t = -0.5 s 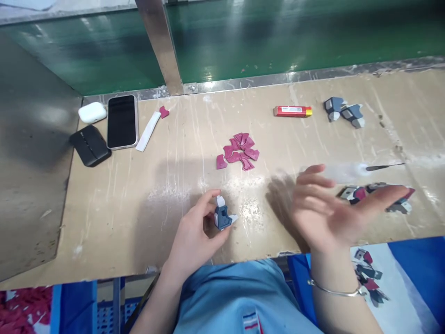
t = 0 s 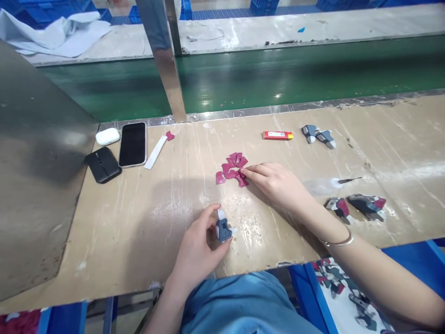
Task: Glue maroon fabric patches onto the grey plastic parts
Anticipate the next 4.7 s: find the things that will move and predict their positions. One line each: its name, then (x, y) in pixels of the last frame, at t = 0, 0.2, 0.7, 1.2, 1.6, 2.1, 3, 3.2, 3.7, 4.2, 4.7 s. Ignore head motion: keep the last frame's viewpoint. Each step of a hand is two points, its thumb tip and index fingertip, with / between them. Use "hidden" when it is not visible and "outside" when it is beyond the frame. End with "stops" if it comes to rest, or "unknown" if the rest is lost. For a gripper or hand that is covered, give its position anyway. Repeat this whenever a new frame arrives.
grey plastic part with white tips: (223, 228) (222, 226) (221, 226) (222, 226) (217, 224) (222, 227) (224, 228) (224, 226) (222, 220) (239, 217) (252, 218)
maroon fabric patch: (241, 173) (238, 202) (223, 226) (224, 226) (217, 226) (218, 229) (219, 229) (219, 227) (212, 224) (216, 244) (217, 249)
left hand: (224, 237)/(221, 208) (226, 235)/(220, 206) (224, 237)/(221, 206) (225, 236)/(221, 206) (228, 234)/(210, 203) (229, 238)/(214, 205) (223, 234)/(226, 221) (223, 232)/(226, 220) (223, 230)/(222, 209) (210, 248)/(212, 220) (208, 250)/(213, 222)
right hand: (252, 176)/(239, 173) (248, 207)/(238, 203) (235, 236)/(222, 231) (235, 239)/(222, 232) (236, 237)/(225, 217) (232, 235)/(222, 230) (234, 233)/(224, 229) (234, 233)/(225, 226) (233, 232)/(224, 224) (247, 226)/(239, 217) (258, 228)/(254, 217)

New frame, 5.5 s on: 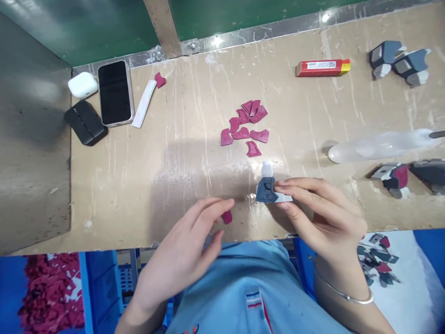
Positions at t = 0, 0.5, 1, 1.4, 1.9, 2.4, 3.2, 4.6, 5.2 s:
grey plastic part with white tips: (267, 189) (270, 189) (260, 191) (249, 195) (251, 191) (253, 190) (254, 200) (246, 208) (247, 201)
maroon fabric patch: (227, 216) (222, 210) (219, 204) (241, 197) (245, 192) (247, 189) (247, 199) hidden (245, 206)
left hand: (219, 228)/(236, 203) (231, 208)/(240, 195) (213, 205)/(228, 189) (239, 206)/(238, 204) (241, 203)/(244, 191) (244, 200)/(244, 204) (263, 209)/(255, 194) (248, 215)/(214, 210) (260, 243)/(234, 206)
right hand: (275, 199)/(273, 188) (277, 199)/(275, 189) (269, 201)/(263, 194) (259, 204)/(249, 198) (260, 202)/(249, 196) (259, 201)/(250, 193) (259, 211)/(254, 203) (245, 212)/(252, 206) (250, 204)/(252, 196)

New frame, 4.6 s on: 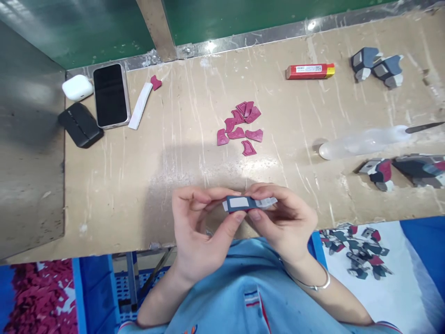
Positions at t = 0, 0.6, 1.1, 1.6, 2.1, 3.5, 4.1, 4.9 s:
grey plastic part with white tips: (243, 203) (244, 197) (241, 216) (242, 227) (242, 231) (243, 222) (238, 224) (235, 217)
maroon fabric patch: hidden (242, 202) (236, 211) (239, 218) (239, 223) (241, 214) (235, 216) (234, 211)
left hand: (245, 210)/(212, 206) (257, 237)/(231, 201) (244, 230)/(236, 211) (255, 239)/(233, 221) (262, 249)/(233, 227) (260, 247)/(234, 227) (254, 262)/(227, 229) (243, 252)/(223, 196)
right hand: (242, 208)/(249, 201) (246, 199)/(248, 192) (245, 223)/(240, 204) (249, 222)/(245, 222) (255, 235)/(248, 231) (249, 220)/(247, 217) (245, 227)/(241, 221) (250, 223)/(251, 222)

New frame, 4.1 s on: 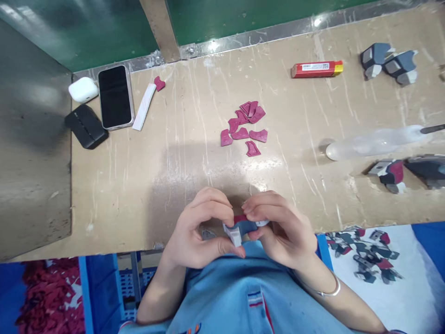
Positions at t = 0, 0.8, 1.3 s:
grey plastic part with white tips: (243, 226) (240, 219) (374, 194)
maroon fabric patch: (240, 218) (239, 213) (384, 192)
left hand: (259, 266)/(231, 231) (248, 255)/(228, 197) (216, 205)/(220, 192)
right hand: (250, 229)/(246, 223) (255, 225)/(256, 225) (369, 208)/(388, 201)

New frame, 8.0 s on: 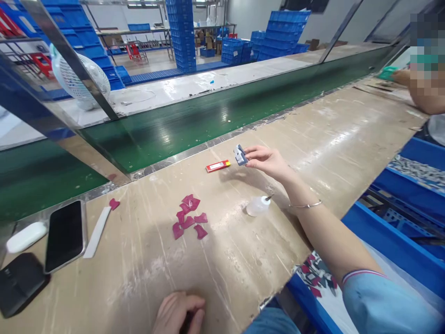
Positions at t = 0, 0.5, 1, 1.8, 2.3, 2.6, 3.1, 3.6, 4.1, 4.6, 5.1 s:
pair of grey plastic parts: (241, 155) (245, 170) (262, 293) (175, 260) (177, 271) (176, 263) (193, 268) (197, 264) (197, 265) (200, 266) (196, 271)
right hand: (242, 165)/(240, 160) (248, 178)/(243, 176) (268, 296)/(252, 274) (182, 258)/(187, 256) (177, 274)/(192, 277) (177, 253)/(178, 244) (172, 246)/(190, 256) (175, 238)/(189, 252) (177, 242)/(188, 252) (180, 245)/(191, 255) (179, 244)/(191, 254)

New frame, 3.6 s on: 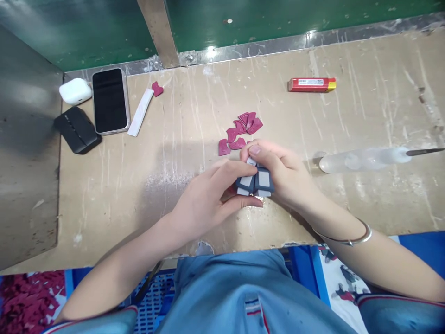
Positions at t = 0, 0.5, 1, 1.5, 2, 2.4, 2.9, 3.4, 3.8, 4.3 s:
pair of grey plastic parts: (254, 182) (254, 183) (255, 186) (254, 188) (252, 185) hidden (371, 73) (357, 80) (356, 79) (351, 80)
pile of maroon fabric patches: (241, 132) (241, 132) (241, 132) (241, 132) (241, 132) (241, 132) (241, 132) (243, 137) (246, 129) (243, 144)
left hand: (265, 202)/(257, 178) (269, 209)/(257, 179) (273, 215)/(255, 178) (274, 213)/(257, 186) (273, 207)/(253, 178) (234, 177)/(239, 161) (232, 170)/(232, 172) (246, 194)/(254, 162) (258, 142)/(263, 131) (253, 137)/(242, 149)
right hand: (237, 143)/(241, 168) (234, 150)/(240, 168) (234, 155)/(241, 172) (237, 152)/(243, 171) (241, 150)/(243, 169) unknown

